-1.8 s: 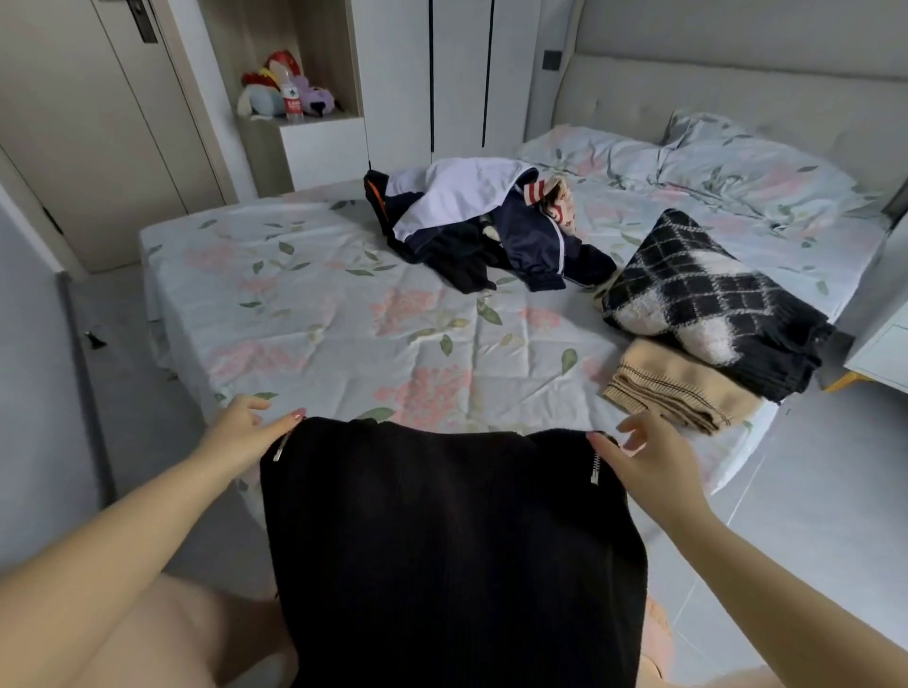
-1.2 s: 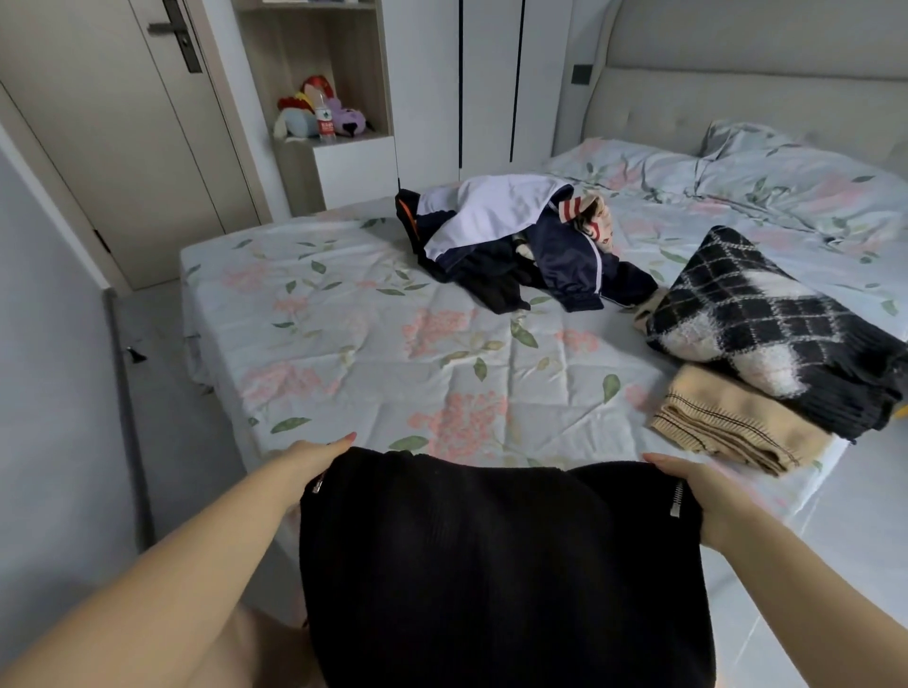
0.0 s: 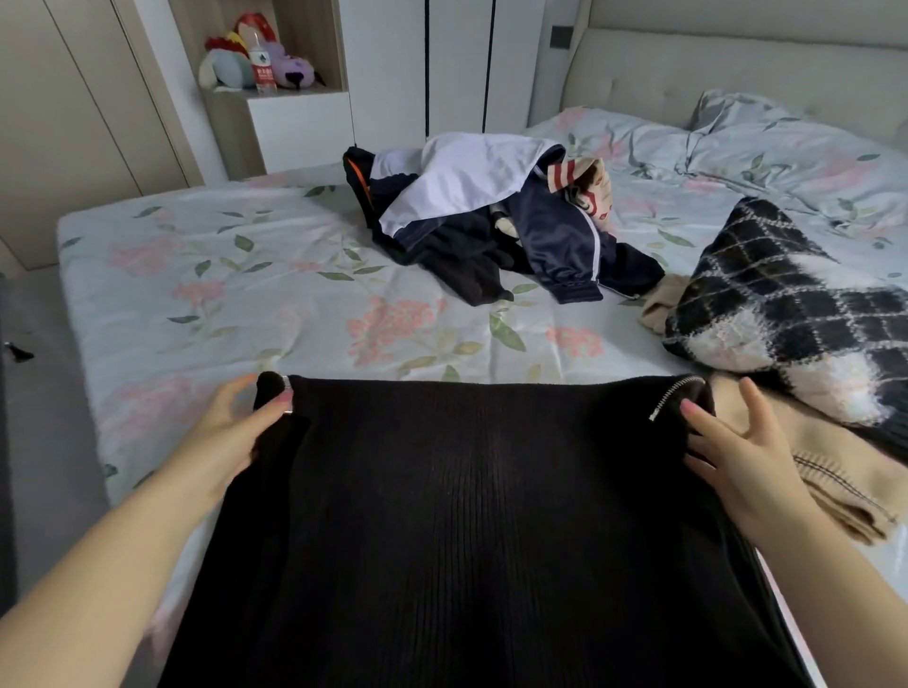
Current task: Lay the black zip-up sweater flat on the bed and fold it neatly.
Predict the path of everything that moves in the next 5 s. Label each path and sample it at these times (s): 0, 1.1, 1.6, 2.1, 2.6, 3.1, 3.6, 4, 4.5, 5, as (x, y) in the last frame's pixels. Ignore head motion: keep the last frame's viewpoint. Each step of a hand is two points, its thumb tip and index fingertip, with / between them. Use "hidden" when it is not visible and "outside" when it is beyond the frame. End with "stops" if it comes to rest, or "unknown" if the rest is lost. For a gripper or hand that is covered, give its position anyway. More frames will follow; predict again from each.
black ribbed zip-up sweater: (490, 539) hidden hidden hidden (500, 659) (618, 678) (635, 665) (627, 663) (628, 653) (655, 663)

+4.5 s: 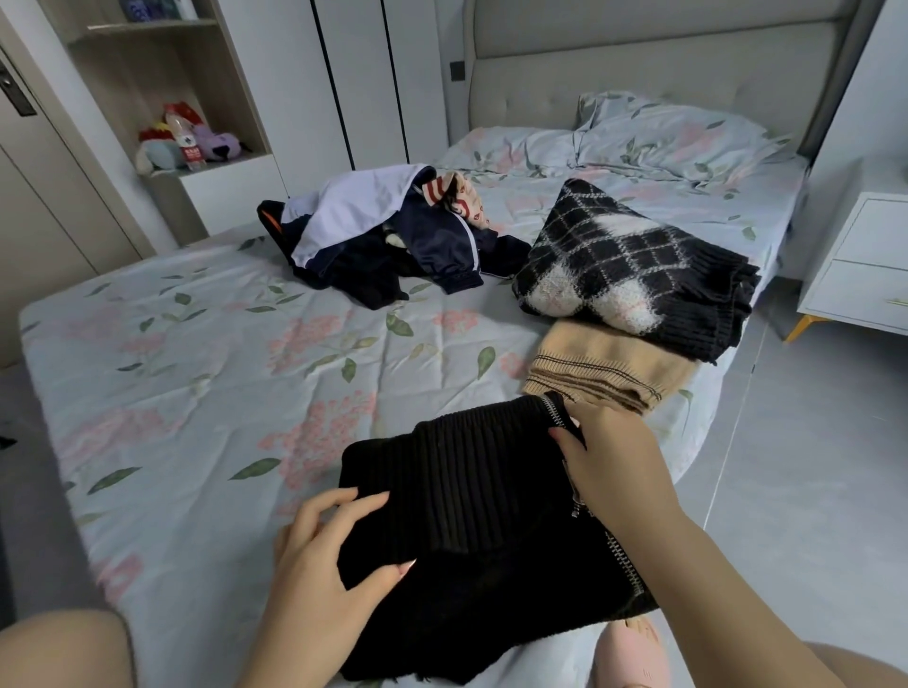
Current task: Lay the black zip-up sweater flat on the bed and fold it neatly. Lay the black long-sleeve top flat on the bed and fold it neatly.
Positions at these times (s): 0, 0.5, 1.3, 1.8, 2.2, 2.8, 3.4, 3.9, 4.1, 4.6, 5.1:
black ribbed zip-up sweater: (482, 536) (497, 533) (484, 544) (478, 536) (474, 474) (559, 386) (583, 382) (616, 357) stops
left hand: (412, 569)/(400, 496) (361, 577)/(377, 549) (404, 533)/(399, 516) unknown
right hand: (550, 424)/(568, 439) (588, 413)/(594, 421) (535, 504)/(545, 499) (558, 516)/(542, 478) (579, 442)/(565, 419) (619, 360)/(642, 350) (634, 329)/(673, 315) (423, 391)/(449, 412) (408, 413)/(435, 434) (343, 311)/(364, 315) (370, 305)/(379, 308)

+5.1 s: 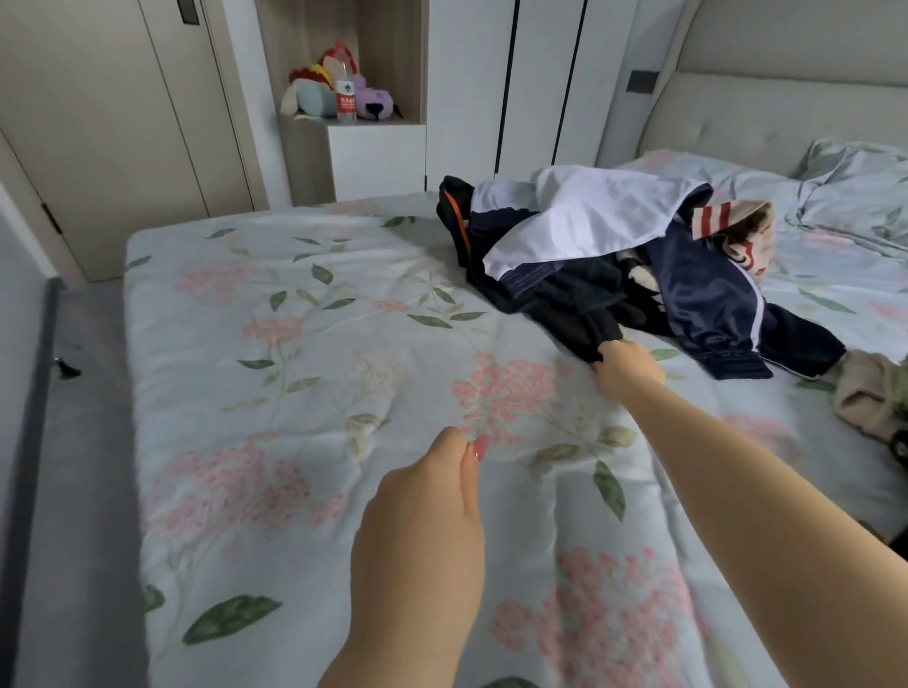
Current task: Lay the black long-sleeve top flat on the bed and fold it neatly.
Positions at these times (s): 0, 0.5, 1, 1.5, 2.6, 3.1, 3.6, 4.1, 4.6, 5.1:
black long-sleeve top: (585, 326) (614, 387) (762, 616) (756, 560) (839, 663) (810, 669) outside outside (709, 657) (701, 621)
left hand: (472, 435)/(458, 494) (484, 452)/(470, 510) (626, 611)/(608, 661) outside/(725, 681) outside outside/(818, 683) outside unknown
right hand: (597, 362)/(606, 369) (626, 476)/(683, 511) outside outside outside outside outside outside outside outside

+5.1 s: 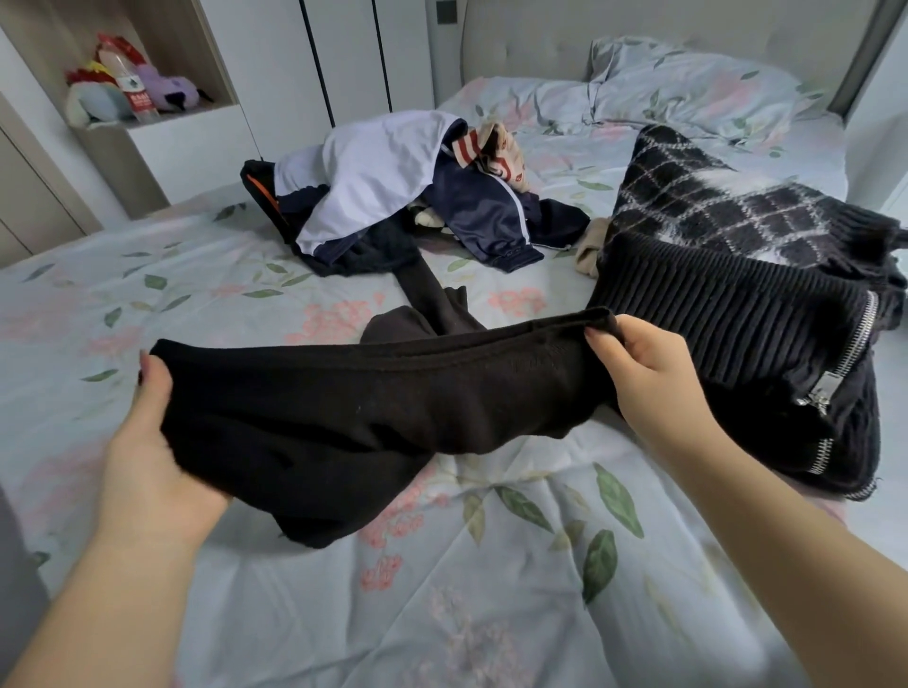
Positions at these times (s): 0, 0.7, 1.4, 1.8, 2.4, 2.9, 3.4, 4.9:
black long-sleeve top: (383, 411) hidden (362, 438) (388, 446) (404, 437) (399, 465) (407, 492) (412, 510)

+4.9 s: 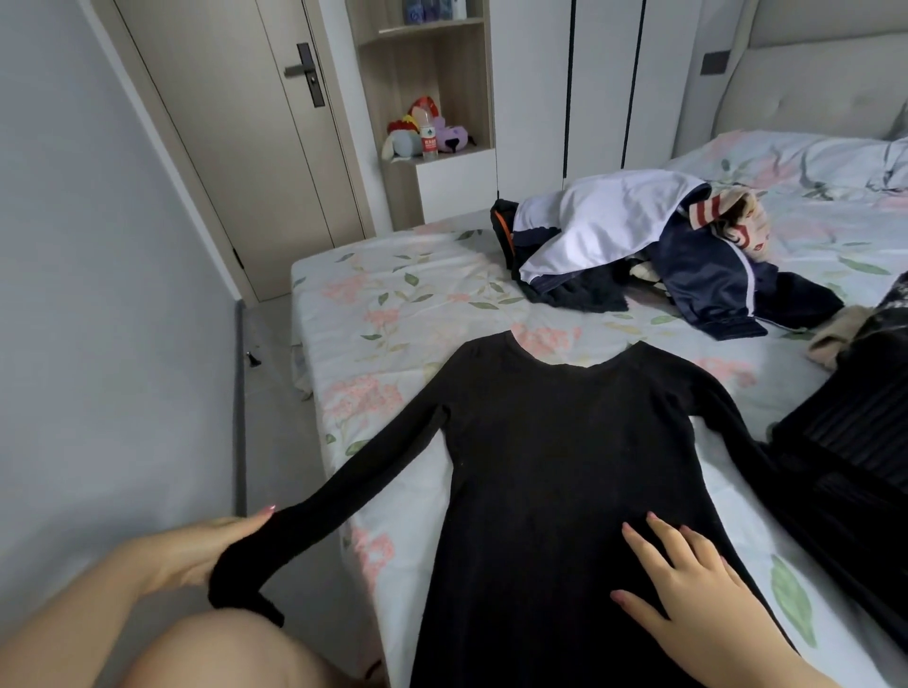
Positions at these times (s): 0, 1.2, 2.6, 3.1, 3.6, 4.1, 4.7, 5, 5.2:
black long-sleeve top: (567, 518) (572, 490) (571, 508) (588, 508) (598, 512) (602, 505) (580, 504) (575, 500) (567, 490)
left hand: (279, 512)/(277, 532) (498, 417)/(479, 394) (479, 411)/(465, 403) (575, 443)/(576, 441) (593, 469)/(598, 470) (637, 454)/(640, 483) (593, 457)/(555, 460) (658, 522)/(608, 485) (608, 486)/(577, 469)
right hand: (622, 599)/(616, 511) (699, 605)/(665, 536) (730, 538)/(763, 564) (886, 587)/(898, 575) outside (576, 591)/(565, 514) (658, 498)/(650, 480) (687, 429)/(666, 432) (684, 400)/(650, 399)

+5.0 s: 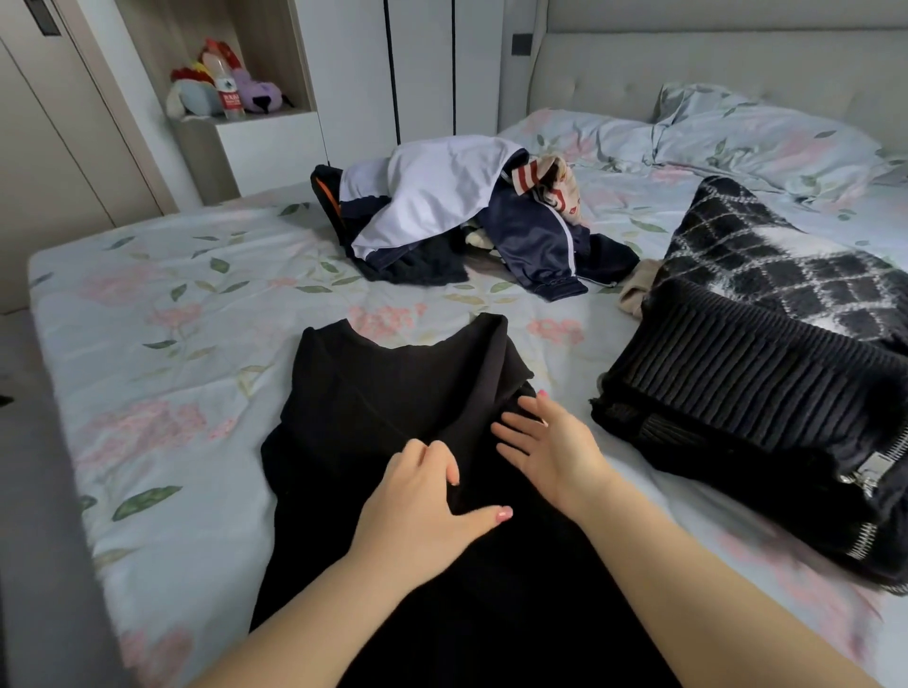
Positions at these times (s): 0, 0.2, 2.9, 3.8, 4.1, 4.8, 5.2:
black long-sleeve top: (426, 504) (418, 492) hidden (408, 518) (404, 553) (417, 559) (422, 558)
left hand: (510, 509)/(458, 479) (459, 478)/(425, 467) unknown
right hand: (529, 397)/(512, 403) (524, 367)/(494, 371) unknown

